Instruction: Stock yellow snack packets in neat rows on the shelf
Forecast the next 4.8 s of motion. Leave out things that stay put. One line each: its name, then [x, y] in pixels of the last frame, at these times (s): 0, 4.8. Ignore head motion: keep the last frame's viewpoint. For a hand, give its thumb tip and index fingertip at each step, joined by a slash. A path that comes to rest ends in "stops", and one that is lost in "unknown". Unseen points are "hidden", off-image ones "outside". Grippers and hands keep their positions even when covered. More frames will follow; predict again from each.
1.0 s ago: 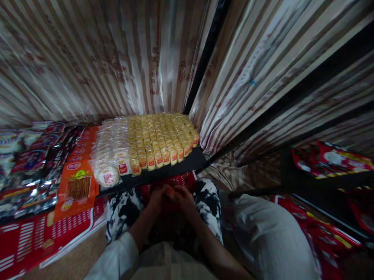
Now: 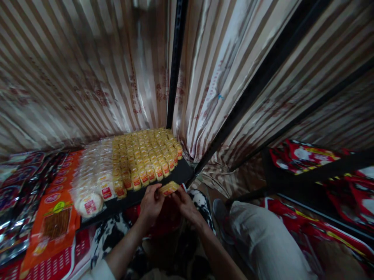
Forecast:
left hand: [164, 193]/[163, 186] [157, 212]/[152, 207]
right hand: [171, 193]/[168, 188] [164, 209]/[162, 209]

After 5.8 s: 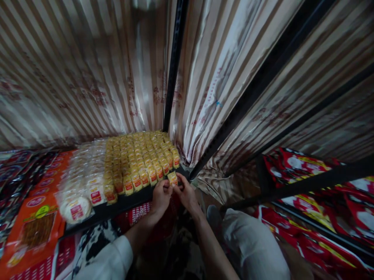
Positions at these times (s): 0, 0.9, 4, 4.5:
yellow snack packet: [172, 179] [175, 168] hidden hidden
left hand: [171, 187]/[171, 183] [175, 178]/[175, 172] [137, 225]/[139, 218] [130, 225]/[128, 212]
right hand: [173, 184]/[175, 175] [176, 168]/[178, 163] unknown

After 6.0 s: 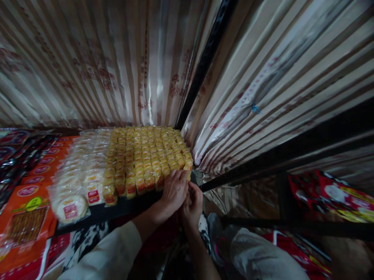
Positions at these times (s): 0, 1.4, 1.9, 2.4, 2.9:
yellow snack packet: hidden [178, 191] [183, 178] hidden hidden
left hand: [186, 180]/[189, 173] [173, 185]/[175, 176] [182, 175]/[186, 170] [187, 171]/[189, 170] [186, 171]/[187, 169]
right hand: [188, 191]/[189, 184] [189, 178]/[196, 175] [192, 183]/[190, 174] [193, 183]/[191, 174] [191, 184]/[193, 174]

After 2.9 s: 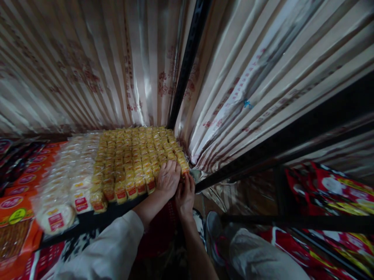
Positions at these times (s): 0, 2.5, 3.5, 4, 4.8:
yellow snack packet: hidden hidden [114, 245] [130, 229] hidden
left hand: [177, 172]/[178, 170] [133, 223]/[134, 221] [106, 261]/[119, 245] [122, 249]/[124, 232] [169, 188]/[171, 181]
right hand: [183, 185]/[185, 174] [141, 214]/[143, 214] [117, 246]/[122, 230] [127, 240]/[136, 212] [174, 204]/[172, 197]

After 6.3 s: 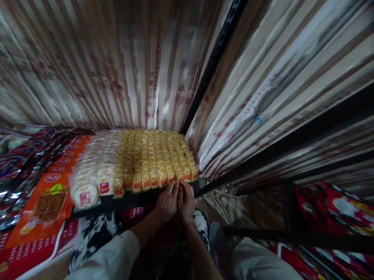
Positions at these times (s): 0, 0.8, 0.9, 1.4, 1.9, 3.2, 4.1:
left hand: [176, 196]/[178, 183] [157, 178]/[160, 166] [162, 173]/[164, 160] [177, 165]/[177, 156] [164, 173]/[168, 165] [136, 208]/[141, 198] [103, 216]/[110, 203]
right hand: [182, 188]/[180, 181] [178, 181]/[190, 173] [177, 178]/[191, 172] [175, 177]/[189, 172] [182, 180]/[193, 172] [112, 185]/[111, 178] [101, 199]/[93, 191]

